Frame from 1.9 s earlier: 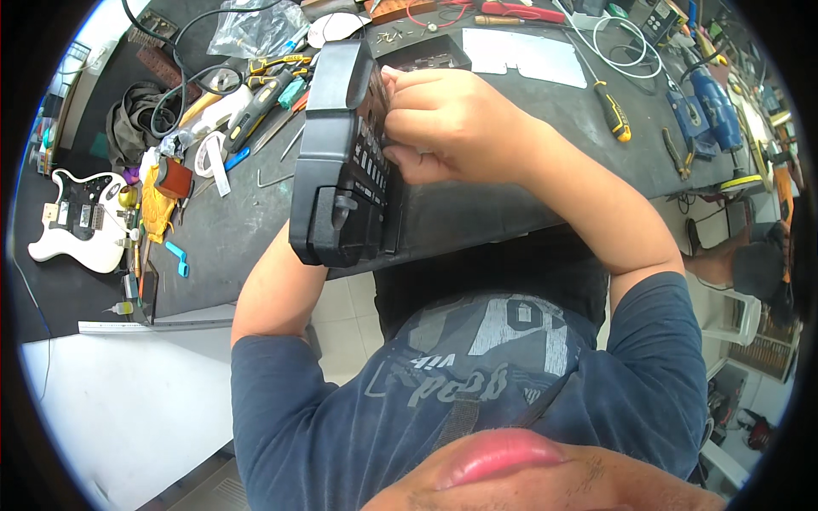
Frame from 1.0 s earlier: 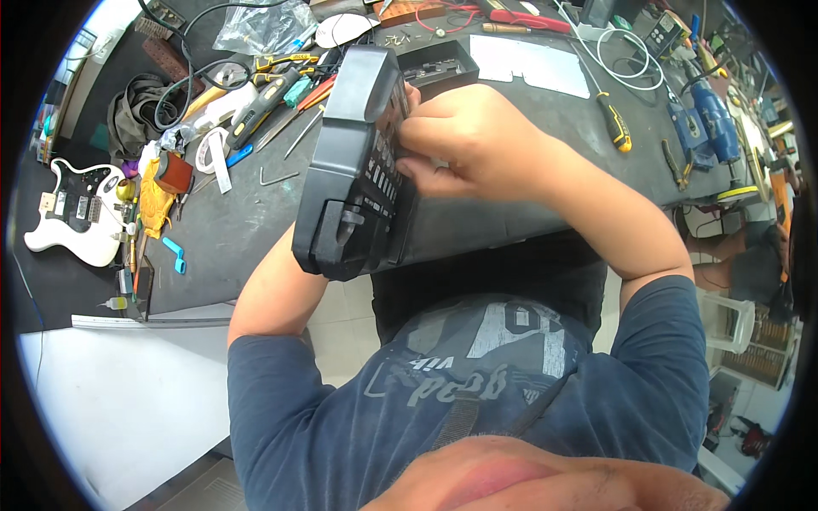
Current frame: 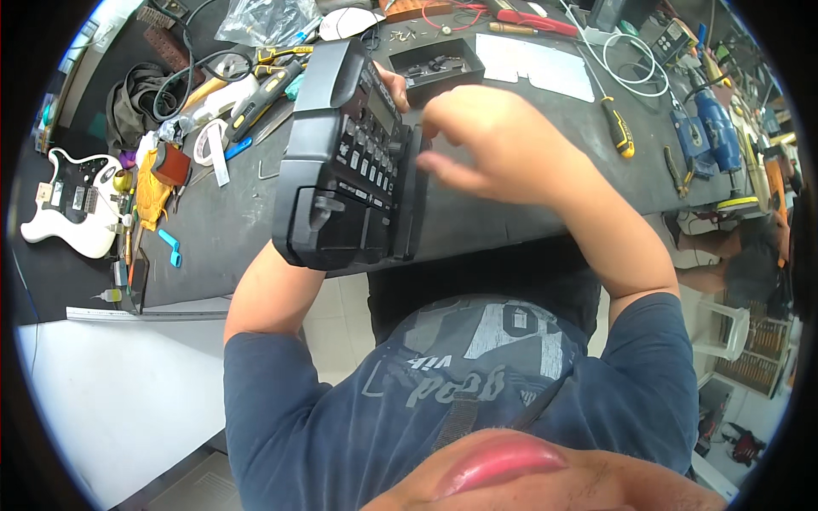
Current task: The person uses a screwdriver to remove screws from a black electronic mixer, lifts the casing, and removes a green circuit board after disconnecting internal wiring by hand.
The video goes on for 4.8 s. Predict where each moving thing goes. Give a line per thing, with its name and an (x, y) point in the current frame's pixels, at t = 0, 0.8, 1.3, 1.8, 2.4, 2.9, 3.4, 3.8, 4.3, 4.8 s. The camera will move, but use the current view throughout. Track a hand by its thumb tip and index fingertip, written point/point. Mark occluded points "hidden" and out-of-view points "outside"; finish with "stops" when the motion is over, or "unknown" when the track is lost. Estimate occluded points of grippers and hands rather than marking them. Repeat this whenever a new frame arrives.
black effects mixer casing: (345, 160) (346, 163) (335, 165) (338, 163) (477, 187) stops
green circuit board: hidden hidden hidden hidden (526, 139) (523, 137) (514, 151) stops
shorter yellow-and-black screwdriver: (305, 134) (305, 134) (305, 134) (305, 134) (305, 134) (305, 134) (305, 134) (320, 119) (334, 105) (345, 95)
left hand: (344, 84)/(386, 76) (354, 90)/(393, 79) (339, 91)/(389, 78) (322, 88)/(374, 72) (519, 94)/(476, 83) (476, 97)/(485, 70) (444, 108)/(450, 93) (422, 75)/(426, 62) (509, 42)/(525, 12) (367, 56)/(369, 44)
right hand: (429, 150)/(442, 117) (408, 161)/(437, 150) (434, 149)/(459, 138) (451, 78)/(453, 53) (573, 102)/(536, 110) (561, 120)/(540, 121) (570, 133)/(566, 123) (611, 111)/(625, 103) (679, 4)/(692, 27) (683, 41)/(691, 47)

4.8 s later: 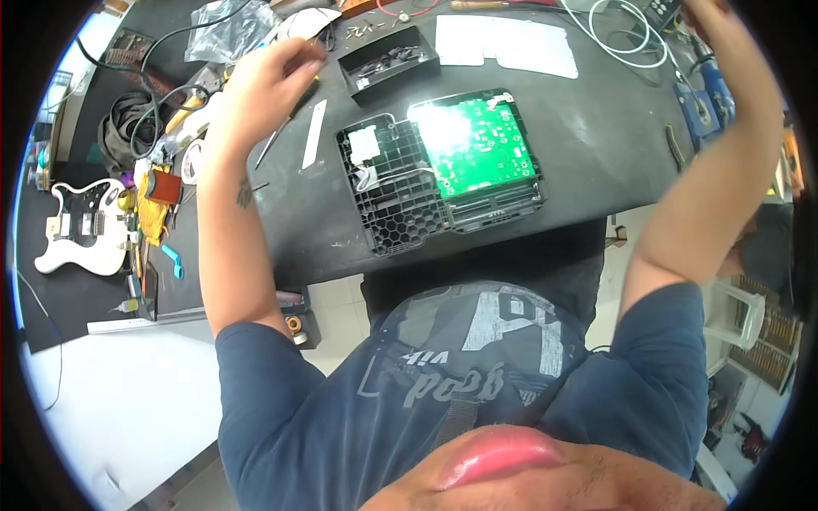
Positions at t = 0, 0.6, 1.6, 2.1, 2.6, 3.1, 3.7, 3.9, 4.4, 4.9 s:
shorter yellow-and-black screwdriver: (293, 111) (273, 75) (537, 43) (538, 43) (535, 46) (537, 42) (536, 48) (527, 50) (522, 49) (521, 48)
left hand: (315, 64)/(317, 49) (266, 91)/(262, 88) (495, 64)/(500, 52) (491, 70)/(498, 62) (500, 76)/(498, 63) (504, 72)/(510, 69) (507, 72)/(510, 68) (500, 72)/(501, 68) (508, 78)/(505, 64) (499, 74)/(502, 66)
right hand: (678, 4)/(691, 12) (650, 103)/(671, 103) outside (546, 9)/(544, 3) outside (542, 24)/outside (538, 25)/outside (548, 13)/(543, 1) (537, 2)/outside outside

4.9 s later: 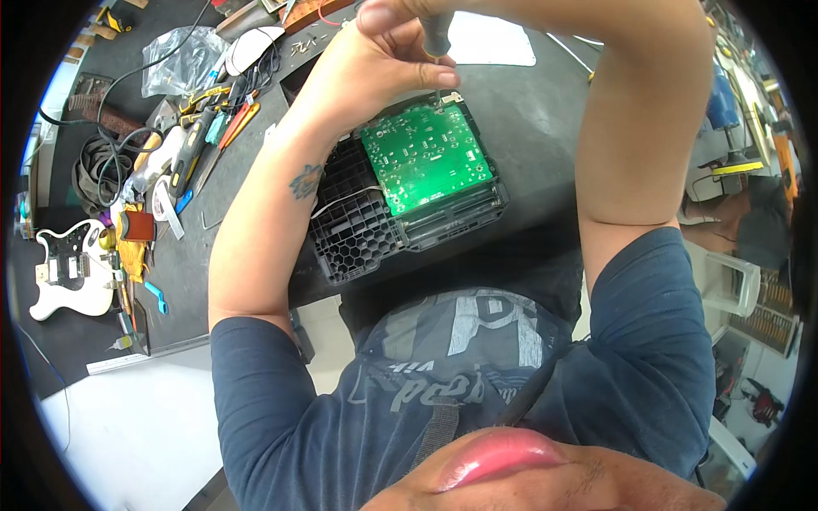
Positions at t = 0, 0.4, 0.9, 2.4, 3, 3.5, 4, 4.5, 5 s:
shorter yellow-and-black screwdriver: (437, 49) (428, 50) (429, 40) hidden (270, 34) (276, 39) hidden hidden hidden
left hand: (445, 73)/(448, 63) (449, 75)/(450, 53) (445, 62)/(444, 46) outside outside outside outside outside outside
right hand: outside (417, 17)/outside outside (456, 94)/(455, 85) (468, 91)/(463, 80) (472, 92)/(469, 81) (398, 52)/(396, 41) (382, 59)/(377, 47) (387, 117)/(383, 105)

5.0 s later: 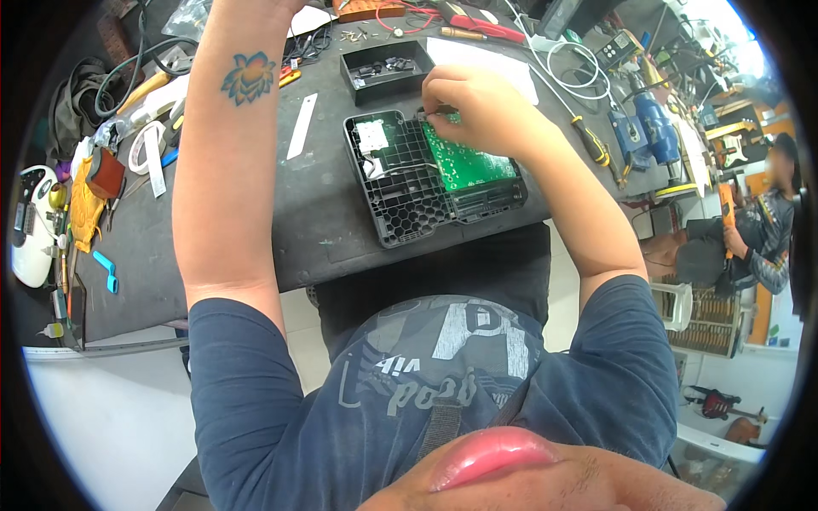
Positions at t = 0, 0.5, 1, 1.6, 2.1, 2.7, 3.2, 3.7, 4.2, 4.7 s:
shorter yellow-and-black screwdriver: hidden hidden hidden (321, 51) (285, 104) (282, 108) (280, 111) (280, 111) (280, 111) (303, 89)
left hand: outside outside outside (307, 63)/(299, 56) (271, 117)/(264, 106) (358, 96)/(356, 74) (381, 117)/(383, 99) (389, 119)/(395, 105) (413, 148)/(421, 136) (304, 85)/(301, 70)
right hand: (437, 115)/(436, 104) (435, 110)/(433, 100) (433, 92)/(427, 81) (467, 112)/(461, 102) (470, 175)/(446, 163) (467, 189)/(448, 163) (467, 183)/(452, 164) (515, 120)/(513, 108) (536, 117)/(506, 130) (516, 109)/(493, 120)

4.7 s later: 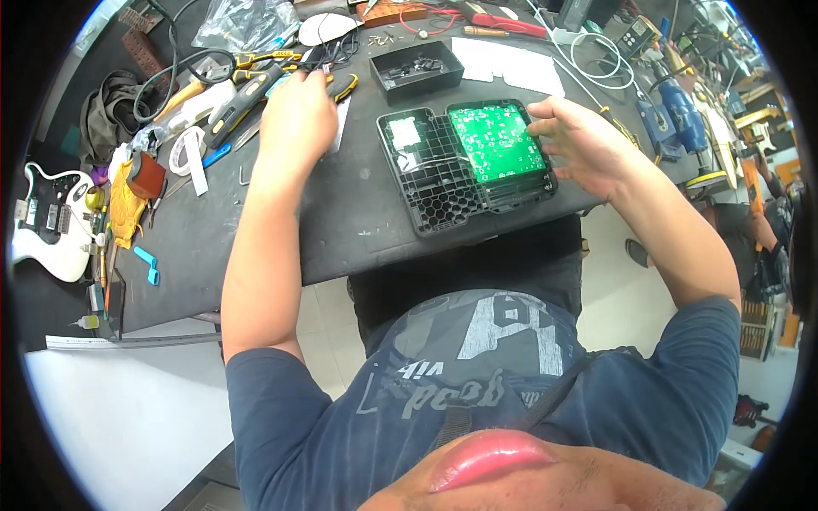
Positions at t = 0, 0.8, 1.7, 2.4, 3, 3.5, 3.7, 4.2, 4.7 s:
shorter yellow-and-black screwdriver: (335, 95) (596, 84) (581, 104) (598, 111) (587, 107) (577, 102) (579, 106) (592, 113) hidden
left hand: (334, 91)/(331, 76) (457, 120)/(465, 63) (466, 145)/(474, 108) (474, 172)/(495, 128) (469, 173)/(486, 126) (484, 173)/(488, 128) (489, 170)/(488, 124) (491, 163)/(493, 153) (495, 152)/(497, 145)
right hand: (535, 103)/(517, 116) (600, 72)/(589, 68) (584, 84)/(579, 87) (613, 93)/(606, 99) (598, 94)/(596, 97) (579, 86)/(577, 88) (587, 88)/(580, 91) (599, 96)/(593, 99) (564, 119)/(566, 101)

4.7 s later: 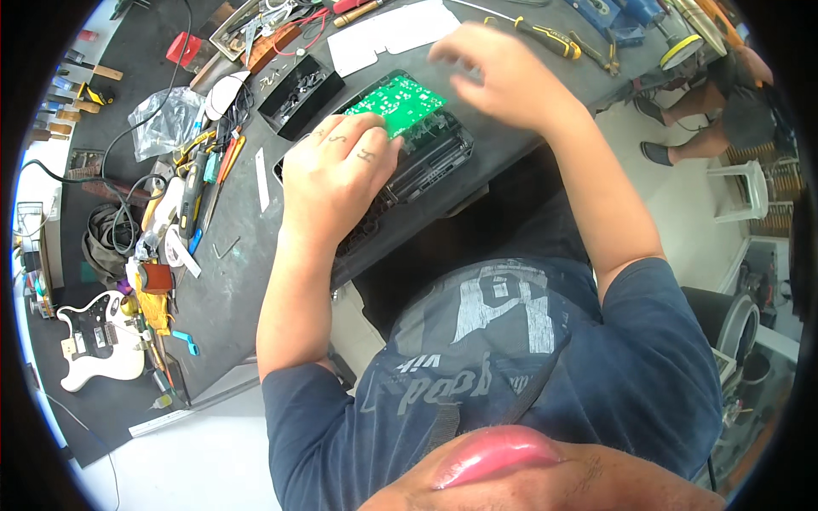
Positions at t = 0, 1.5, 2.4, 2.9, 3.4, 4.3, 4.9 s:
green circuit board: (395, 106) (406, 112) (406, 112) (409, 118) (395, 118) (352, 82) (344, 93)
left hand: (390, 139)/(381, 135) (365, 160)/(369, 138) (364, 161)/(368, 146) (372, 170)/(368, 141) (370, 187)/(327, 78) (335, 123)/(322, 103) (330, 107)/(317, 94)
right hand: (465, 58)/(457, 38) (455, 99)/(435, 78) (438, 91)/(425, 82) (445, 102)/(432, 85) (443, 100)/(433, 92) (372, 38)/(357, 45) (369, 31)/(359, 43)

